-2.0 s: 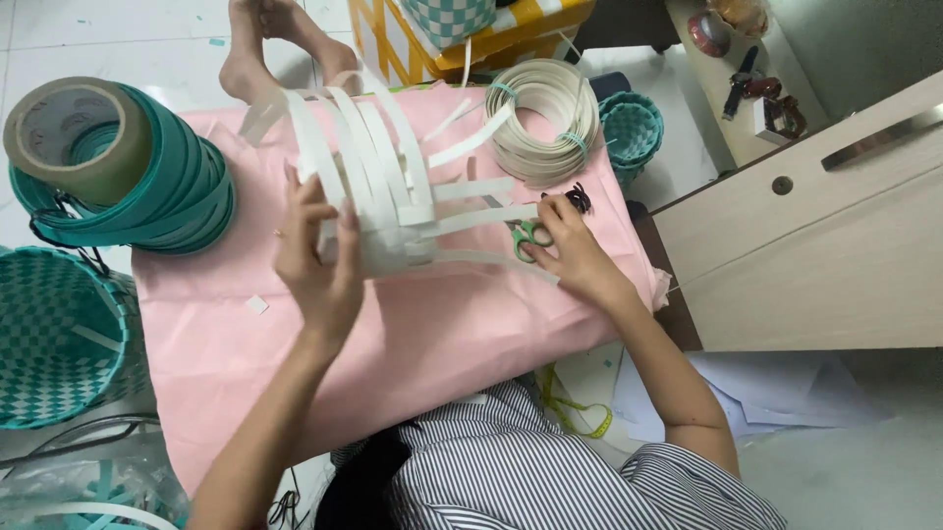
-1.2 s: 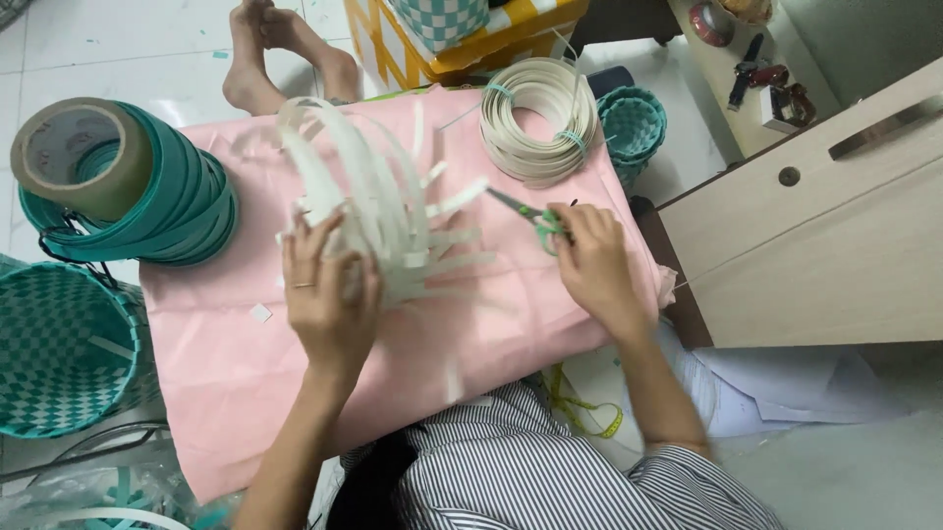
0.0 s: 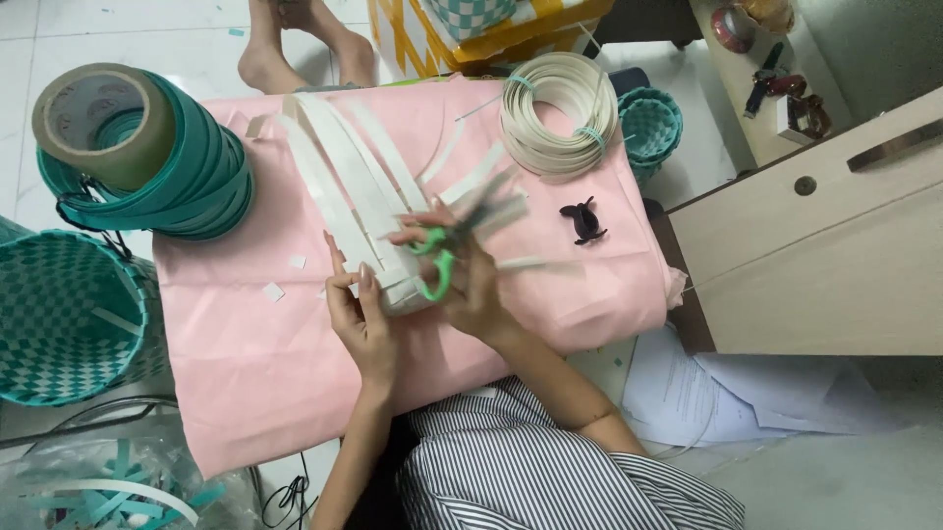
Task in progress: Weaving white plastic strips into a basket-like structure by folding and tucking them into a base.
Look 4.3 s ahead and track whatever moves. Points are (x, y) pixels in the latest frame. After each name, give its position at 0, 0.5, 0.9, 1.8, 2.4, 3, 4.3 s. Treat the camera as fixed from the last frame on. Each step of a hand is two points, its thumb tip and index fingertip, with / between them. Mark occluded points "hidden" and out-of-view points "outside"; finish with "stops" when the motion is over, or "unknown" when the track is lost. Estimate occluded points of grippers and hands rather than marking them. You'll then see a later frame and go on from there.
white woven strip basket: (398, 271) (430, 269) (434, 268) (439, 270) (441, 268) (442, 268) (451, 266)
green-handled scissors: (448, 247) (434, 357) (430, 350) (423, 343) (426, 339) (428, 336) (468, 345)
left hand: (366, 275)/(372, 291) (389, 282)/(398, 287) (389, 275)/(394, 296) (389, 276)/(400, 284) (391, 277)/(404, 282) (395, 277)/(408, 283) (380, 278)/(379, 273)
right hand: (416, 267)/(419, 211) (427, 392)/(424, 367) (420, 383)/(420, 363) (413, 370)/(422, 351) (416, 361)/(429, 347) (423, 360)/(430, 348) (486, 371)/(478, 324)

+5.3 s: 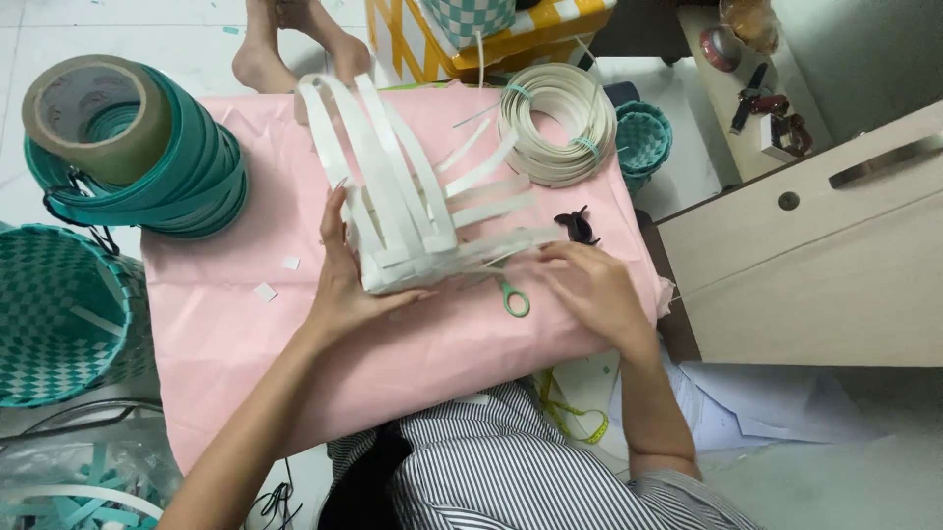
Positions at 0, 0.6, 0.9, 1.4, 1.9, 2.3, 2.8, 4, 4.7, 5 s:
left hand: (431, 297)/(344, 189) (430, 293)/(384, 212) (433, 289)/(384, 226) (427, 286)/(381, 229) (432, 282)/(376, 235) (431, 283)/(375, 236) (430, 283)/(374, 235) (426, 288)/(373, 245) (433, 292)/(378, 247) (433, 293)/(377, 238)
right hand: (542, 284)/(538, 260) (401, 267)/(388, 249) (402, 265)/(408, 257) (396, 269)/(401, 265) (408, 251)/(420, 254) (408, 253)/(420, 255) (405, 257)/(410, 256) (487, 227)/(480, 229) (445, 250)/(459, 246) (460, 232)/(460, 240)

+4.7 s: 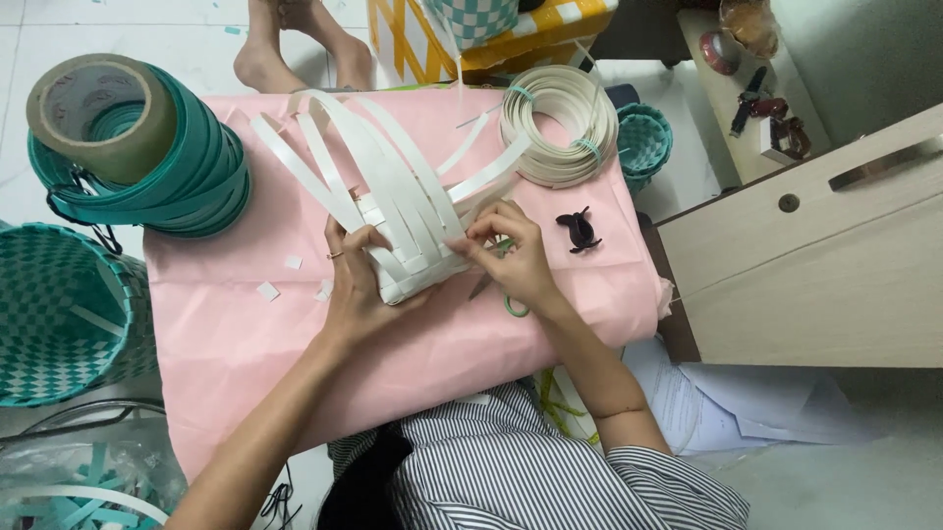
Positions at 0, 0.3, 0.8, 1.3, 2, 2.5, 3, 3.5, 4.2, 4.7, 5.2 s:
white woven strip basket: (413, 247) (416, 245) (410, 247) (403, 239) (402, 239) (400, 236) (400, 228) (405, 226) (417, 218) (424, 218) (428, 226)
left hand: (436, 289)/(382, 244) (436, 290)/(381, 235) (439, 286)/(343, 196) (433, 277)/(307, 208) (424, 284)/(327, 199) (405, 253)/(332, 174) (401, 243)/(326, 175) (319, 211)/(363, 165) (439, 271)/(386, 159) (454, 279)/(391, 156) (459, 293)/(391, 169)
right hand: (449, 247)/(462, 243) (464, 229)/(463, 238) (449, 241)/(460, 239) (514, 296)/(501, 310) outside (406, 176)/(427, 97) (372, 232)/(363, 126) (384, 288)/(353, 273) (423, 338)/(406, 337) (437, 352)/(400, 350) (475, 291)/(466, 268)

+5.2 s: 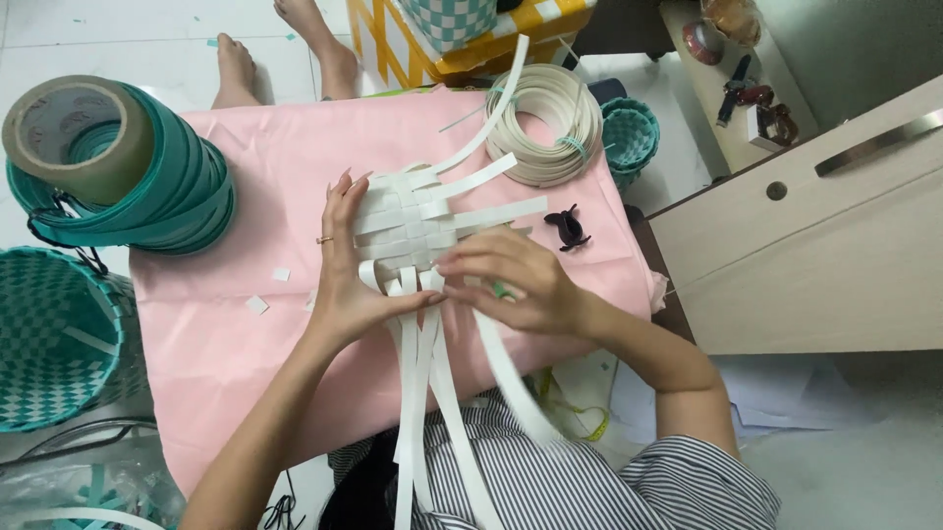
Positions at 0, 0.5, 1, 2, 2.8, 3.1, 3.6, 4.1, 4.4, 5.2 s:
white woven strip basket: (405, 228) (397, 228) (406, 227) (407, 225) (403, 218) (409, 200) (407, 189) (397, 194) (402, 195) (393, 191)
left hand: (443, 294)/(365, 173) (436, 301)/(326, 183) (440, 306)/(339, 185) (447, 309)/(347, 191) (361, 287)/(367, 203) (372, 244)/(391, 191) (391, 225)/(399, 174) (413, 239)/(378, 177) (429, 239)/(382, 171) (403, 229)/(366, 148)
right hand: (456, 291)/(444, 269) (407, 284)/(383, 246) (409, 269)/(394, 258) (413, 255)/(420, 254) (403, 259)/(404, 251) (408, 279)/(404, 272) (422, 261)/(403, 253) (425, 264)/(412, 259) (416, 263)/(412, 260) (421, 238)/(405, 228)

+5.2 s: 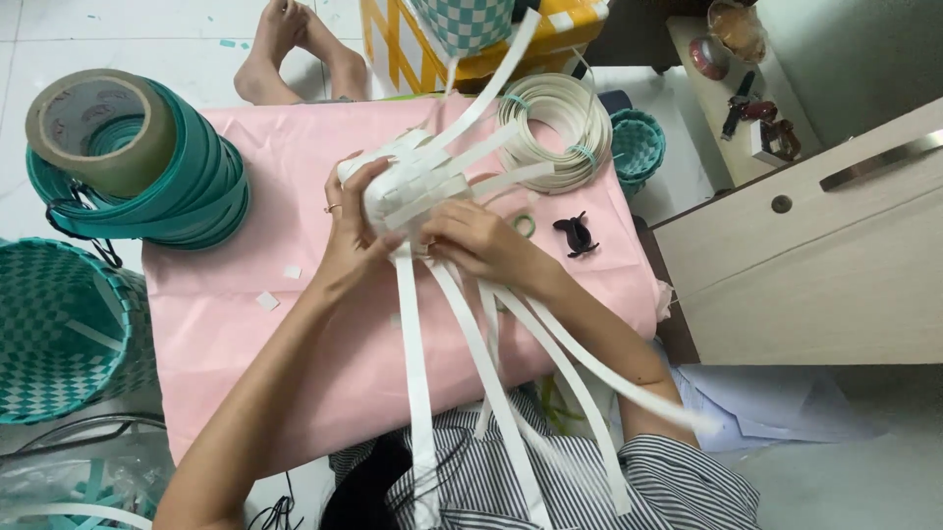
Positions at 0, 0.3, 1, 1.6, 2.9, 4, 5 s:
left hand: (417, 231)/(384, 152) (433, 265)/(382, 143) (447, 255)/(393, 146) (449, 260)/(397, 150) (455, 266)/(403, 153) (457, 270)/(402, 151) (452, 266)/(392, 151)
right hand: (433, 241)/(419, 231) (444, 232)/(435, 227) (427, 240)/(429, 237) (440, 229)/(450, 233) (453, 236)/(450, 236) (457, 232)/(444, 233) (473, 205)/(478, 203)

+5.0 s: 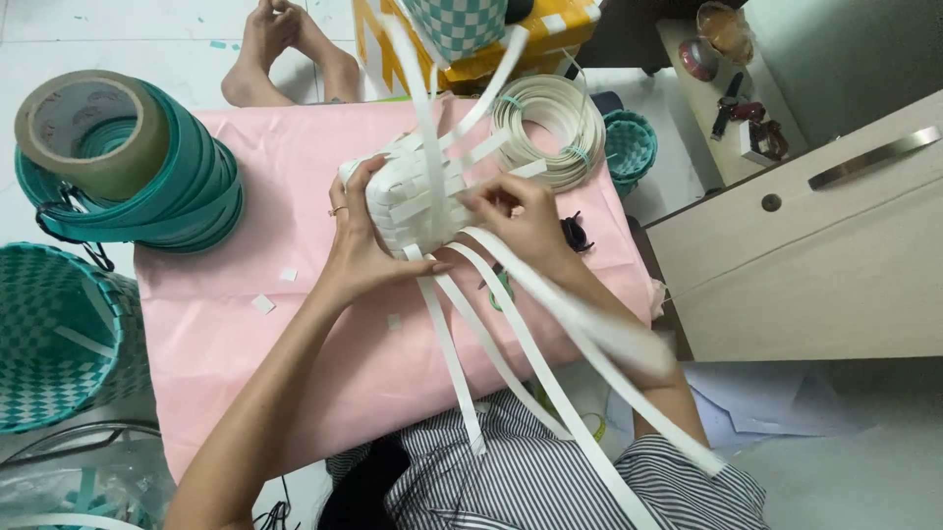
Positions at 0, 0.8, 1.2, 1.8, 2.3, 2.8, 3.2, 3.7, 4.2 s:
white woven strip basket: (413, 202) (416, 199) (407, 191) (412, 199) (384, 224) (429, 273) (457, 268) (458, 263) (473, 263)
left hand: (447, 267)/(385, 153) (448, 268)/(359, 154) (397, 229)/(388, 233) (367, 214)/(365, 230) (375, 231)/(363, 238) (430, 257)/(420, 262) (467, 319)/(472, 280) (399, 353)/(380, 292) (458, 321)/(484, 207)
right hand: (467, 205)/(472, 203) (464, 220)/(475, 221) (453, 217)/(471, 221) (460, 226)/(470, 221) (449, 151)/(431, 92) (427, 261)/(425, 247) (477, 284)/(477, 271) (486, 280)/(488, 277) (488, 280)/(485, 276)

